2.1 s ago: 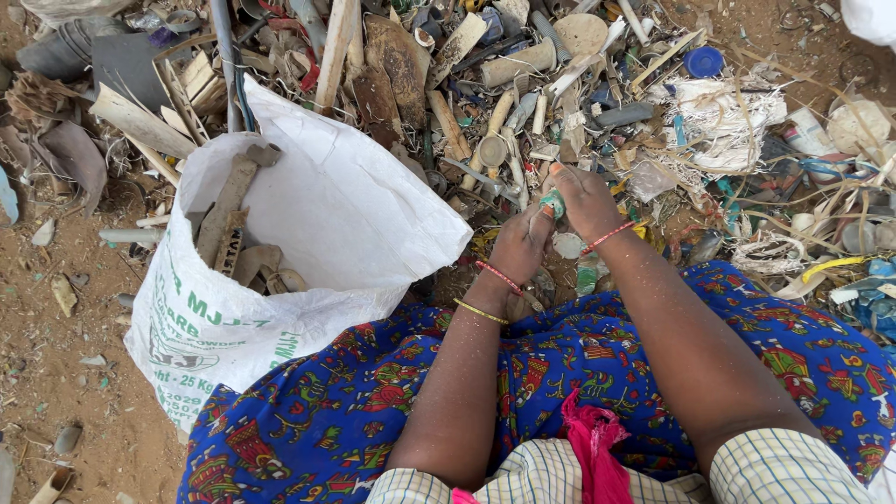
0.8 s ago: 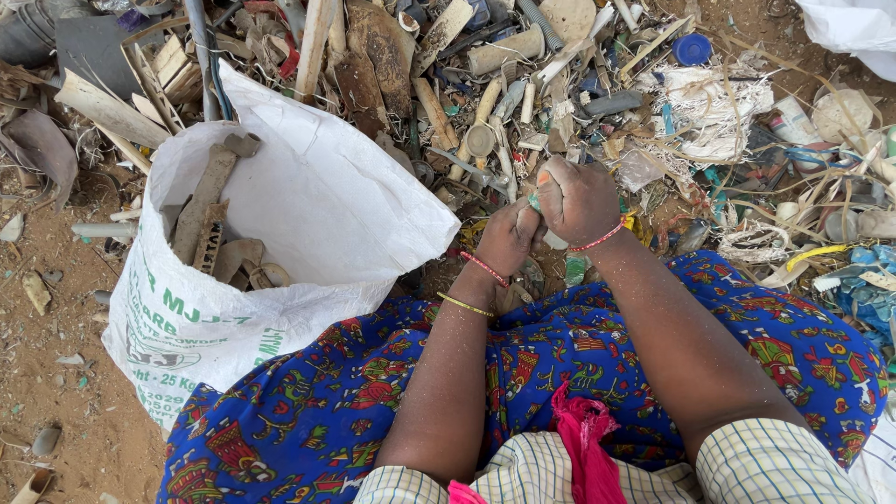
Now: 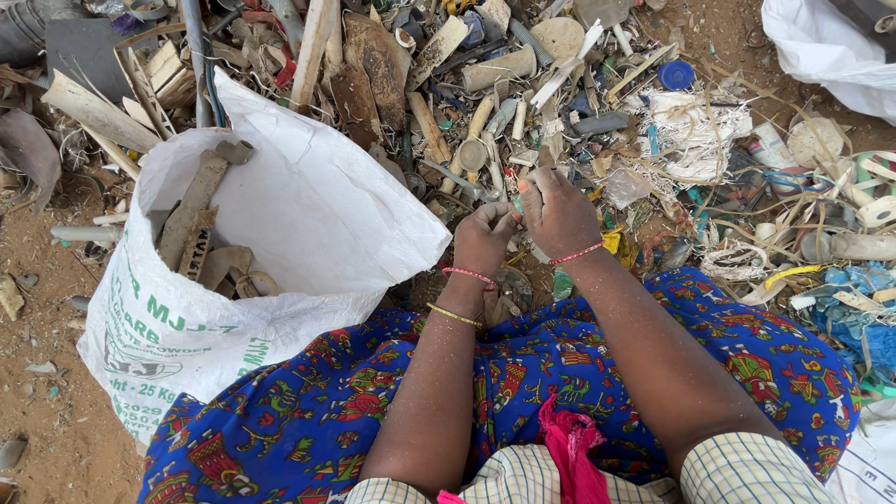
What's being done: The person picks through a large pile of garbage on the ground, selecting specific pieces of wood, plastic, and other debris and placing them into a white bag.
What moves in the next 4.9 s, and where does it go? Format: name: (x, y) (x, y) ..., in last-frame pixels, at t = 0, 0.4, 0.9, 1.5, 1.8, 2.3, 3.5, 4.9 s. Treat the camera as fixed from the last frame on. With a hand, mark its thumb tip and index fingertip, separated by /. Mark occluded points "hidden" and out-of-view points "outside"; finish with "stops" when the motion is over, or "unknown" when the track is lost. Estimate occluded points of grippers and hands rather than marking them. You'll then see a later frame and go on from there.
small white plastic fitting with green wrapping: (519, 203) (531, 197) (533, 198) (536, 215) (543, 202) (582, 172) (521, 190) (521, 195)
left hand: (516, 214)/(515, 210) (515, 213)/(517, 217) (514, 207)/(512, 208) (536, 217)/(532, 231) (530, 211)/(540, 218) (547, 222)/(539, 228) (510, 205)/(505, 200) (503, 198)/(501, 198)
right hand: (522, 181)/(531, 181) (504, 194)/(524, 192) (509, 190)/(527, 185) (537, 182)/(532, 194) (542, 174)/(531, 194) (588, 153)/(575, 170) (518, 191)/(514, 181) (509, 194)/(516, 184)

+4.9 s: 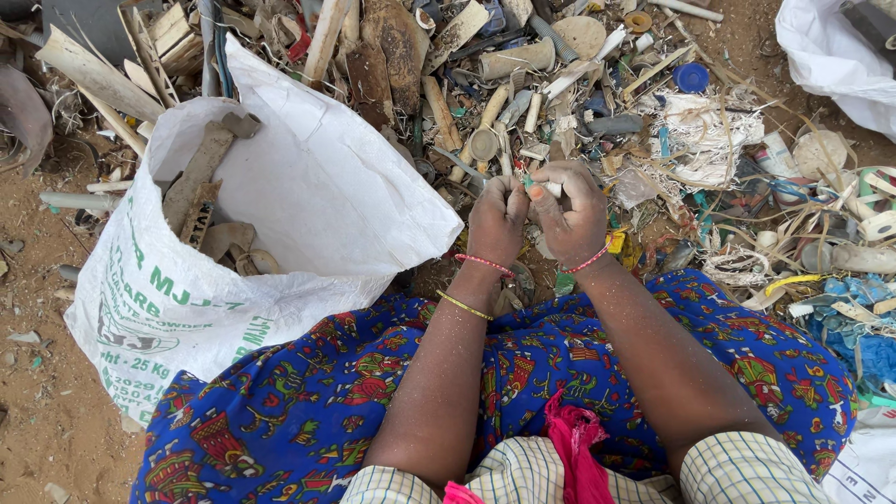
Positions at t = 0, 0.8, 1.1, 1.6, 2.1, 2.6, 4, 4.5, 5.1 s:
small white plastic fitting with green wrapping: (542, 188) (544, 194) (554, 189) (555, 190) (552, 201) (531, 183) (528, 188) (543, 175) (528, 175)
left hand: (522, 189)/(519, 190) (538, 206)/(534, 215) (535, 201)/(528, 209) (555, 207)/(549, 183) (557, 213)/(541, 197) (515, 188)/(512, 165) (505, 179)/(507, 179) (539, 191)/(526, 168) (518, 181)/(521, 162)
right hand: (534, 184)/(539, 175) (539, 183)/(541, 182) (534, 192)/(540, 184) (563, 153)/(552, 182) (548, 171)/(550, 206) (524, 183)/(523, 169) (538, 207)/(532, 169) (547, 190)/(539, 156) (525, 188)/(526, 162)

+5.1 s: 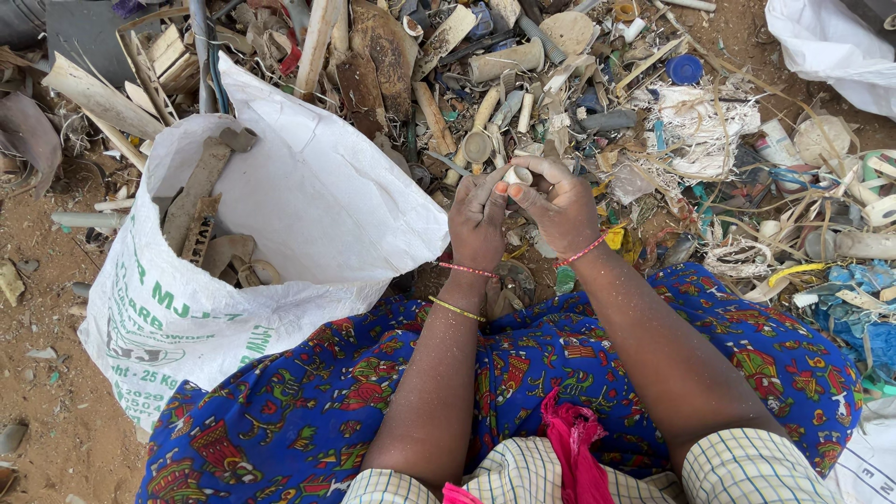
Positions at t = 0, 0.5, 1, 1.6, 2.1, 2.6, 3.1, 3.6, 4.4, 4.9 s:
small white plastic fitting with green wrapping: (517, 176) (507, 177) (514, 179) (510, 198) (513, 202) (504, 205) (510, 208) (511, 205) (500, 201) (494, 188)
left hand: (506, 183)/(509, 165) (496, 179)/(493, 163) (512, 199)/(499, 148) (505, 209)/(512, 176) (506, 205)/(516, 184) (505, 211)/(510, 186) (501, 212)/(507, 190) (502, 208)/(502, 187) (508, 209)/(498, 185) (493, 181)/(504, 178)
right hand: (514, 190)/(514, 164) (515, 192)/(513, 162) (518, 195)/(512, 165) (517, 202)/(515, 192) (516, 208)/(520, 195) (509, 210)/(513, 210) (513, 211)/(516, 202) (514, 213)/(509, 199) (509, 207)/(503, 199) (507, 204)/(504, 215)

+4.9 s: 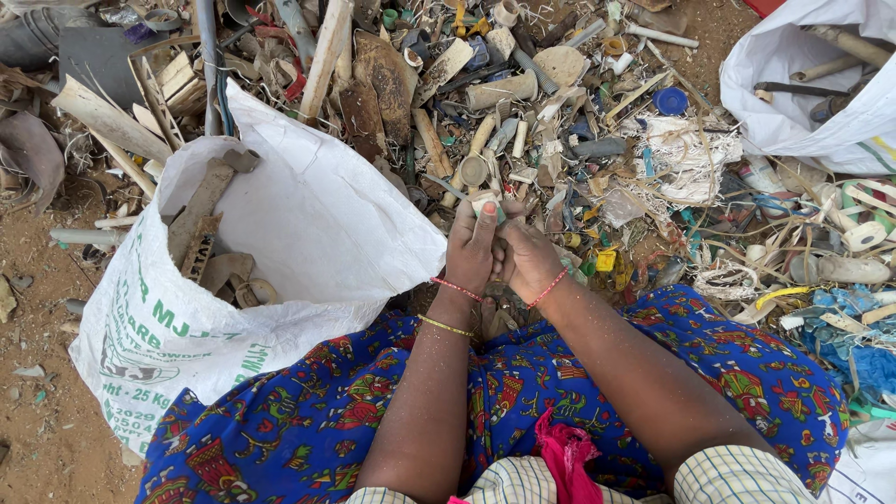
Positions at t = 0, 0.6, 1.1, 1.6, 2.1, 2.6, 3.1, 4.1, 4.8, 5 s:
small white plastic fitting with green wrapping: (487, 207) (483, 215) (485, 209) (471, 209) (474, 202) (482, 217) (478, 208) (498, 223) (502, 215) (513, 200)
left hand: (487, 200)/(497, 198) (466, 197)/(489, 208) (466, 193)/(497, 198) (482, 200)/(481, 180) (479, 197)/(489, 187) (471, 196)/(492, 204) (499, 203)/(486, 201) (481, 201)/(498, 212) (460, 193)/(497, 192) (492, 202)/(506, 183)
right hand: (500, 223)/(497, 234) (486, 234)/(491, 258) (489, 225)/(486, 244) (491, 224)/(481, 239) (493, 220)/(485, 238) (478, 235)/(483, 260) (495, 236)/(492, 238) (497, 248)/(515, 262) (509, 215)/(494, 202) (525, 197)/(515, 186)

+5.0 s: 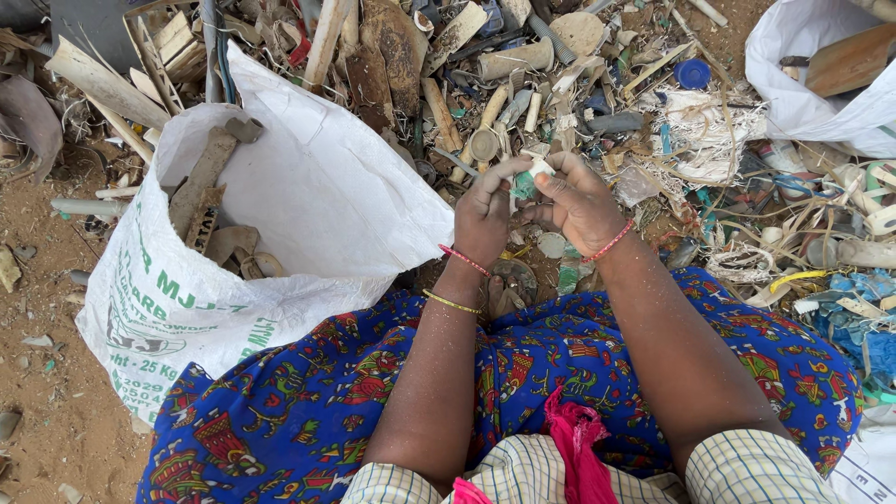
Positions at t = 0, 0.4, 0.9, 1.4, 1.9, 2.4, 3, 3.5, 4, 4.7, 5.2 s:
small white plastic fitting with green wrapping: (531, 179) (539, 196) (512, 197) hidden hidden hidden (540, 191) (532, 186) (525, 200) (521, 210) (570, 164)
left hand: (509, 181)/(524, 161) (532, 189)/(536, 170) (526, 213)/(519, 188) (506, 223)/(509, 198) (512, 201)/(511, 197) (484, 181)/(482, 187) (532, 186)/(538, 198) (537, 199)/(530, 183) (517, 176)/(518, 181) (518, 181)/(519, 189) (498, 174)/(492, 175)
right hand: (543, 177)/(532, 165) (549, 163)/(534, 183) (528, 165)/(519, 193) (516, 175)/(502, 197) (515, 168)/(500, 194) (512, 197)/(510, 202) (554, 176)/(546, 169) (554, 162)/(547, 195) (538, 180)/(538, 188) (536, 207)/(531, 202) (585, 149)/(571, 167)

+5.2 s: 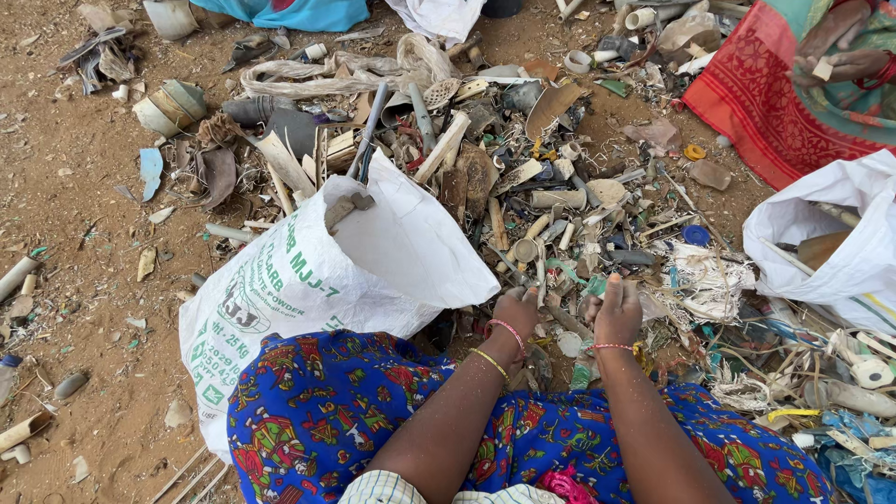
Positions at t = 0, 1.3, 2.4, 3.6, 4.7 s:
small white plastic fitting with green wrapping: (596, 287) (576, 297) (584, 294) (574, 305) (574, 301)
left hand: (538, 288)/(533, 290) (575, 303)/(563, 313) (546, 312)/(560, 303) (568, 307)/(556, 315) unknown
right hand: (609, 277)/(597, 290) (589, 280)/(571, 293) (582, 288)/(581, 279) (585, 285)/(578, 297) (584, 284)/(579, 295)

